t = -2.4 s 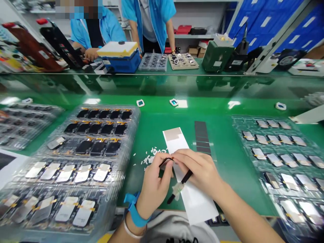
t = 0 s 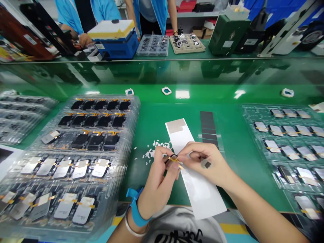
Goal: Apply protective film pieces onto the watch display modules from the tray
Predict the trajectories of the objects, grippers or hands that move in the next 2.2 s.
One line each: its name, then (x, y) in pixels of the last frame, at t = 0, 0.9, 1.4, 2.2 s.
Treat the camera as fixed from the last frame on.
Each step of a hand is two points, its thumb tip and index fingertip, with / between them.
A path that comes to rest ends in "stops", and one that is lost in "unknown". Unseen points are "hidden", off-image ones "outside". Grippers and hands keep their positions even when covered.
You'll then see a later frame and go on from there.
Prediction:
black tweezers with taped grip: (200, 160) (204, 116) (203, 119) (232, 159)
watch display module: (171, 161) (187, 163) (187, 162) (179, 158)
small gray film piece: hidden (180, 128) (182, 130) (182, 155)
left hand: (174, 159)/(172, 160) (189, 166)/(192, 166) (189, 166)/(192, 165) (176, 152)/(179, 153)
right hand: (177, 160)/(178, 163) (188, 120)/(191, 123) (188, 124)/(194, 123) (204, 156)/(216, 156)

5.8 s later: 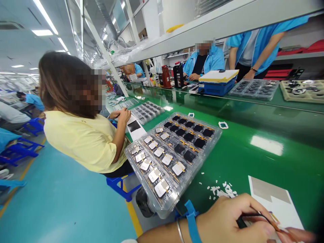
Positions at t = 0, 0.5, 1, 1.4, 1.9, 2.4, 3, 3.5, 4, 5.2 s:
black tweezers with taped grip: hidden hidden hidden (251, 231) outside (276, 236) (317, 232) (314, 231) outside outside
watch display module: (172, 142) (247, 220) (239, 207) (230, 191) (246, 208) (233, 196) (254, 214) (253, 215) (250, 214) outside
left hand: (272, 230)/(275, 221) (265, 228)/(262, 215) (251, 212)/(256, 213) (233, 189)/(230, 189) (249, 208)/(253, 209) (236, 191)/(236, 192) (256, 214)/(250, 212) (255, 216)/(250, 213) (253, 214)/(249, 213) outside

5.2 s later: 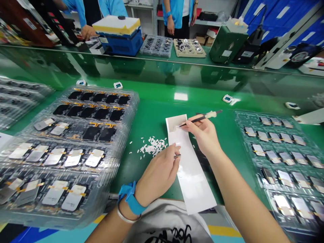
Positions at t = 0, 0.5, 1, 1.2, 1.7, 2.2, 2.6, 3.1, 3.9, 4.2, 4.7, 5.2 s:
black tweezers with taped grip: (200, 118) (193, 120) (204, 130) (203, 134) (203, 135) (203, 135) (202, 136) (202, 135) (201, 135) (200, 133) (197, 132) (233, 119)
white film backing sheet: (190, 164) (185, 161) stops
watch display module: (176, 156) (172, 149) (159, 146) (163, 148) (162, 146) (163, 145) (162, 146) (162, 146) (161, 147) (160, 148) (161, 149) (172, 152)
small gray film piece: (173, 128) (174, 127) (170, 145) (166, 146) (167, 145) (166, 145) (166, 146) (165, 146) (165, 148) hidden hidden hidden
left hand: (178, 157)/(181, 156) (174, 151)/(176, 151) (165, 140)/(162, 142) (163, 140)/(166, 141) (165, 142)/(167, 144) (165, 140)/(166, 143) (165, 140)/(166, 144) (164, 140)/(165, 143) (165, 140)/(165, 143) (169, 142)/(164, 144) (163, 138)/(164, 146) (172, 148)/(174, 153)
right hand: (185, 120)/(189, 122) (178, 124)/(181, 124) (186, 136)/(191, 135) (181, 138)/(188, 138) (181, 140)/(186, 139) (180, 140)/(185, 139) (181, 140)/(185, 139) (180, 140)/(184, 140) (179, 140)/(184, 140) (184, 139)/(190, 139) (183, 139)/(188, 139) (211, 120)/(216, 120)

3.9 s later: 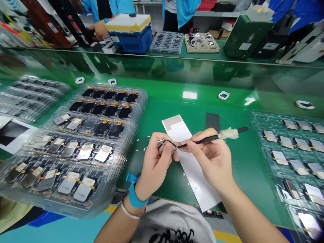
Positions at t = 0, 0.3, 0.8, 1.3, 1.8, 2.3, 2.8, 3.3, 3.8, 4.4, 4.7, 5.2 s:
black tweezers with taped grip: (213, 138) (212, 135) (208, 134) (251, 121) (187, 116) (189, 115) (187, 116) (217, 109) (194, 163) (186, 160) (186, 152) (196, 150)
watch display module: (168, 148) (166, 149) (168, 150) (179, 154) (130, 206) (60, 125) (70, 125) (79, 125) (87, 125) stops
watch display module: (101, 128) (101, 128) (101, 128) (101, 128) (101, 128) (101, 128) (101, 128) (102, 128) (160, 151) (162, 149) stops
small gray film piece: hidden hidden hidden hidden hidden hidden (169, 127) (183, 120) (183, 116) (179, 121) (175, 128) hidden
left hand: (172, 140)/(172, 144) (176, 143)/(171, 144) (170, 139)/(171, 146) (179, 149)/(181, 154) (147, 182)/(152, 180) (64, 112)/(68, 118) (104, 127)/(103, 125) (100, 125)/(100, 127) (165, 152)/(167, 154) (169, 147)/(171, 149) (163, 146)/(164, 148) (166, 149)/(166, 148)
right hand: (187, 142)/(193, 142) (193, 140)/(199, 141) (192, 140)/(198, 141) (224, 121)/(230, 121) (173, 120)/(181, 118) (174, 120)/(180, 119) (174, 123)/(180, 121) (195, 113)/(191, 115) (176, 152)/(171, 147) (176, 147)/(169, 146) (172, 141)/(170, 144) (170, 146)/(170, 152)

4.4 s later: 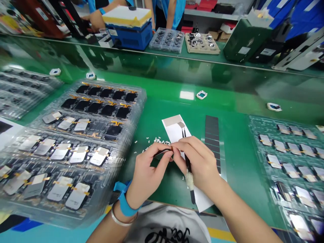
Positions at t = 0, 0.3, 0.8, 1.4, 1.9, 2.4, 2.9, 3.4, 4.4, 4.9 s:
black tweezers with taped grip: (188, 165) (187, 156) (198, 156) (195, 162) (230, 133) (222, 135) (237, 136) (190, 166) (198, 155) (198, 156)
small gray film piece: (181, 125) (176, 131) hidden hidden (181, 130) (176, 134) (185, 131) (185, 122) hidden hidden
left hand: (170, 151)/(172, 153) (164, 151)/(164, 152) (167, 153)/(167, 152) (167, 151)/(166, 153) (174, 151)/(170, 151) (172, 151)/(169, 150) (170, 150)/(166, 149) (170, 149)/(170, 149) stops
right hand: (177, 151)/(171, 150) (172, 144)/(171, 148) (171, 151)/(171, 156) (170, 151)/(170, 153) (205, 131)/(214, 132) (197, 136)/(208, 136) (201, 137)/(201, 137) (181, 157)/(174, 162) (172, 156)/(175, 158) (173, 153)/(177, 159)

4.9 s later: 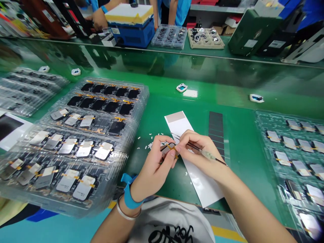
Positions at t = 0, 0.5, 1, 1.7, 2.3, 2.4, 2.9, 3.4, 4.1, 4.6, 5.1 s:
black tweezers with taped grip: (201, 151) (251, 127) (217, 147) (217, 147) (216, 147) (216, 147) (231, 134) (223, 115) (219, 118) (195, 158) (177, 171)
watch display module: (169, 150) (171, 151) (171, 153) (171, 153) (170, 152) (170, 152) (166, 152) hidden hidden (98, 123) (98, 123)
watch display module: (116, 127) (116, 127) (116, 127) (116, 127) (116, 127) (116, 127) (116, 127) (116, 127) (117, 123) (153, 172) (163, 149)
small gray film piece: hidden (192, 134) (173, 151) (173, 151) (173, 151) hidden hidden hidden hidden hidden hidden
left hand: (174, 149)/(174, 145) (174, 147)/(169, 145) (168, 149)/(171, 146) (168, 145)/(171, 146) (169, 144)/(171, 146) (171, 145)/(171, 147) (176, 148)/(168, 146) (100, 142)/(100, 145) (122, 125)/(118, 124) (155, 163)/(157, 167) (169, 147)/(172, 147)
right hand: (176, 148)/(180, 153) (226, 127)/(234, 126) (199, 146)/(206, 145) (199, 146)/(207, 146) (199, 145)/(205, 146) (199, 146)/(205, 146) (212, 134)/(216, 132) (200, 115)/(208, 115) (200, 120)/(203, 119) (187, 151)/(180, 148) (179, 147)/(172, 143)

